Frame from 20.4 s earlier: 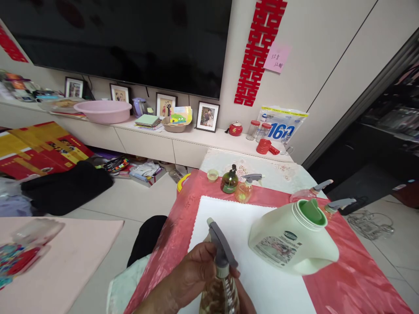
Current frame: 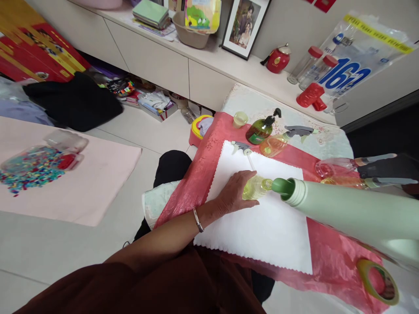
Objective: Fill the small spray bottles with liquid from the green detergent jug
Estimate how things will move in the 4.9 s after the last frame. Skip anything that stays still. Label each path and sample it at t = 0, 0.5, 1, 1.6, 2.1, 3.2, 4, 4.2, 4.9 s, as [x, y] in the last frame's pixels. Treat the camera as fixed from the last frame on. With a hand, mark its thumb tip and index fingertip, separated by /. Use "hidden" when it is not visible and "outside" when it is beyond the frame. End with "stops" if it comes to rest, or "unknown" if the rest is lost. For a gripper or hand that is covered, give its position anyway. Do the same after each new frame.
yellow translucent spray bottle body: [255, 188] [253, 187] [247, 183] [248, 184] [247, 181] [246, 184] [249, 185] [250, 185] [243, 178]
pale green detergent jug: hidden hidden [363, 215] [328, 178] stops
left hand: [259, 206]/[257, 173] [259, 207]/[256, 172] [254, 199]/[245, 168] [254, 197]/[246, 170] [252, 194]/[244, 168] [254, 197]/[244, 170] [257, 200]/[246, 171] [257, 200]/[246, 171] [253, 191]/[239, 165]

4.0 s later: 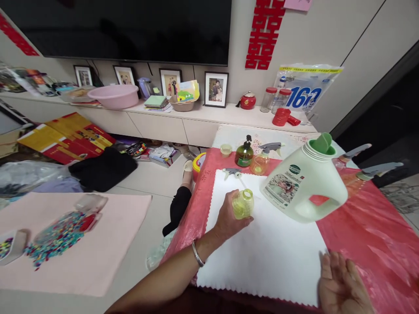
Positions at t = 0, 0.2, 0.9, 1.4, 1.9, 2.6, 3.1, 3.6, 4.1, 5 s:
yellow translucent spray bottle body: [243, 204] [244, 204] [235, 198] [239, 203] [243, 209] [245, 209] [244, 210] [252, 230] [279, 301] [268, 230]
grey trigger spray head with tube: [232, 174] [232, 174] [232, 174] [232, 174] [225, 190] [262, 204] [262, 204] [262, 204] [298, 243] hidden
left hand: [253, 218]/[237, 191] [253, 218]/[238, 191] [246, 209]/[229, 187] [245, 215]/[236, 192] [248, 222]/[242, 197] [251, 224]/[243, 199] [250, 226]/[243, 200] [256, 253]/[257, 213] outside/[296, 289] [277, 257]/[268, 212]
right hand: [342, 265]/[349, 264] [339, 264]/[345, 262] [247, 197]/[250, 197] [253, 202]/[255, 204] [256, 211]/[255, 209] [337, 277]/[355, 272] [339, 278]/[358, 274] [319, 265]/[316, 248] [287, 249]/[273, 220] unknown

